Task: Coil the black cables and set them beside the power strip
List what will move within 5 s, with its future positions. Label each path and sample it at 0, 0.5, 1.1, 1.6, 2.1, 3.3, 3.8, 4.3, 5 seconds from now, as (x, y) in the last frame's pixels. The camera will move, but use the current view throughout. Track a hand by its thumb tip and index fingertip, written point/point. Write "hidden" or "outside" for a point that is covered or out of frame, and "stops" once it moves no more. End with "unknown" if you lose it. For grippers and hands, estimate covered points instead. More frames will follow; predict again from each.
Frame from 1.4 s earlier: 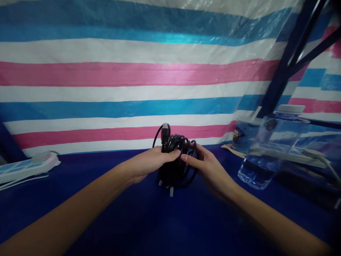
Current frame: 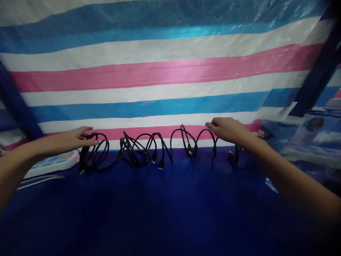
black HDMI cable: (95, 153) (90, 155) (99, 156) (102, 161) (113, 143) (189, 122) (197, 123) (202, 124) (180, 147)
black HDMI cable: (141, 149) (141, 153) (178, 134) (162, 158) stops
black HDMI cable: (213, 146) (221, 146) stops
right hand: (207, 124)/(212, 129) (128, 150)/(131, 146) (210, 107)/(204, 106) (191, 124)/(188, 126) (138, 103)/(142, 120) (230, 37)/(221, 80) (252, 21)/(240, 66) (265, 28)/(251, 56) (159, 100)/(165, 112)

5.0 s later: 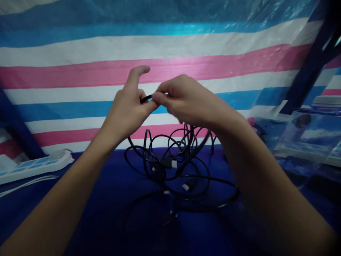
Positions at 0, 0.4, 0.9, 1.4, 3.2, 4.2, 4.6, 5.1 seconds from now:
black HDMI cable: (173, 142) (174, 121) (169, 115) (174, 114) (159, 109) (158, 108) (120, 96) (176, 114)
left hand: (155, 102)/(155, 72) (152, 106)/(155, 112) (160, 86)/(164, 108) (156, 99)/(155, 106) (153, 63)/(173, 95) (163, 97)/(169, 118) (112, 53)/(128, 60) (190, 90)/(185, 117)
right hand: (153, 95)/(160, 109) (197, 65)/(191, 77) (178, 62)/(163, 87) (141, 94)/(144, 102) (150, 107)/(149, 121) (171, 107)/(176, 114) (173, 142)/(164, 123) (179, 80)/(179, 80)

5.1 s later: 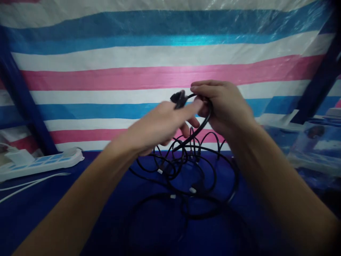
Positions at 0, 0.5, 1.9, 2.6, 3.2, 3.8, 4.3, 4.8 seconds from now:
black HDMI cable: (189, 121) (178, 119) (170, 100) (153, 65) (126, 68) (178, 112) (181, 111) (176, 117)
left hand: (206, 101)/(198, 125) (195, 120)/(188, 138) (193, 93)/(191, 116) (173, 84)/(162, 99) (150, 51)/(159, 78) (196, 116)/(192, 152) (155, 105)/(178, 80) (156, 111)/(169, 107)
right hand: (193, 90)/(192, 90) (184, 93)/(187, 106) (184, 70)/(166, 112) (166, 145)/(166, 144) (179, 102)/(178, 98) (163, 94)/(154, 107) (171, 106)/(169, 114) (167, 132)/(179, 140)

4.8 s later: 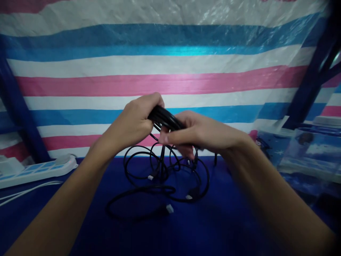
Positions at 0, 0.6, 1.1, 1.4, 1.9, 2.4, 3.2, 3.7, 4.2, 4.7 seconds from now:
black HDMI cable: (169, 124) (170, 119) (172, 107) (172, 99) (159, 103) (174, 101) (193, 119) (189, 143) (177, 130) (188, 141)
left hand: (150, 118)/(163, 115) (167, 106)/(165, 102) (161, 103)/(161, 95) (166, 103)/(164, 94) (150, 92)/(145, 90) (155, 91)/(159, 98) (178, 88)/(166, 119) (191, 136)/(183, 135) (183, 113)/(175, 117) (185, 127)/(177, 125)
right hand: (159, 141)/(172, 148) (177, 107)/(174, 103) (180, 94)/(182, 94) (187, 100)/(190, 81) (178, 105)/(175, 95) (192, 92)/(205, 69) (202, 115)/(181, 100) (194, 129)/(194, 136) unknown

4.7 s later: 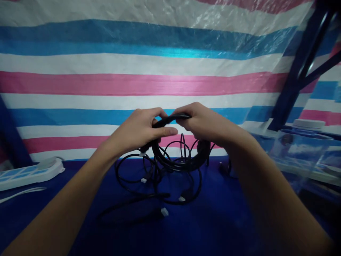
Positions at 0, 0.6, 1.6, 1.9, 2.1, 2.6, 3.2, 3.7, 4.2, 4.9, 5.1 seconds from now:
black HDMI cable: (180, 142) (177, 131) (164, 131) (167, 132) (178, 132) (170, 127) (169, 127) (167, 114) (162, 106) (164, 126) (168, 119)
left hand: (176, 128)/(169, 126) (164, 105)/(163, 114) (164, 116)/(158, 111) (155, 95)/(153, 111) (159, 98)/(159, 107) (157, 117)/(158, 114) (157, 122)/(159, 118) (161, 102)/(160, 105) (153, 94)/(157, 105) (160, 111)/(157, 106) (150, 97)/(162, 110)
right hand: (179, 121)/(169, 126) (178, 115)/(176, 111) (168, 119)/(163, 113) (171, 113)/(168, 113) (179, 114)/(177, 114) (176, 109)/(164, 101) (174, 110)/(160, 99) (156, 102)/(175, 115) (168, 107)/(171, 109) (165, 110)/(168, 113) (172, 108)/(167, 106)

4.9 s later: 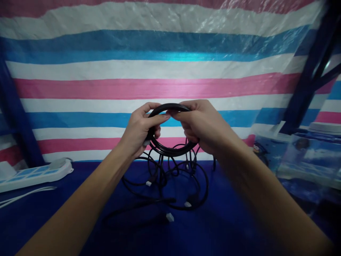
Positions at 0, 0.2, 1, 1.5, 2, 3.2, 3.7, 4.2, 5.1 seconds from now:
black HDMI cable: (173, 129) (176, 122) (191, 135) (61, 152) (86, 175) (100, 174) stops
black HDMI cable: (151, 191) (151, 191) (151, 191) (151, 191) (151, 191) (151, 191) (151, 191) (161, 172) (179, 141)
left hand: (168, 114)/(165, 109) (158, 101)/(169, 113) (204, 128)/(198, 137) (103, 136)/(106, 135) (104, 164)/(102, 164) (99, 167)/(99, 169) (109, 176)/(106, 171) unknown
right hand: (173, 113)/(176, 116) (180, 111)/(175, 109) (192, 113)/(177, 94) (106, 138)/(106, 136) (137, 127)/(135, 124) (221, 195)/(207, 185) (221, 202)/(208, 191) (216, 190)/(206, 176) (184, 110)/(176, 111)

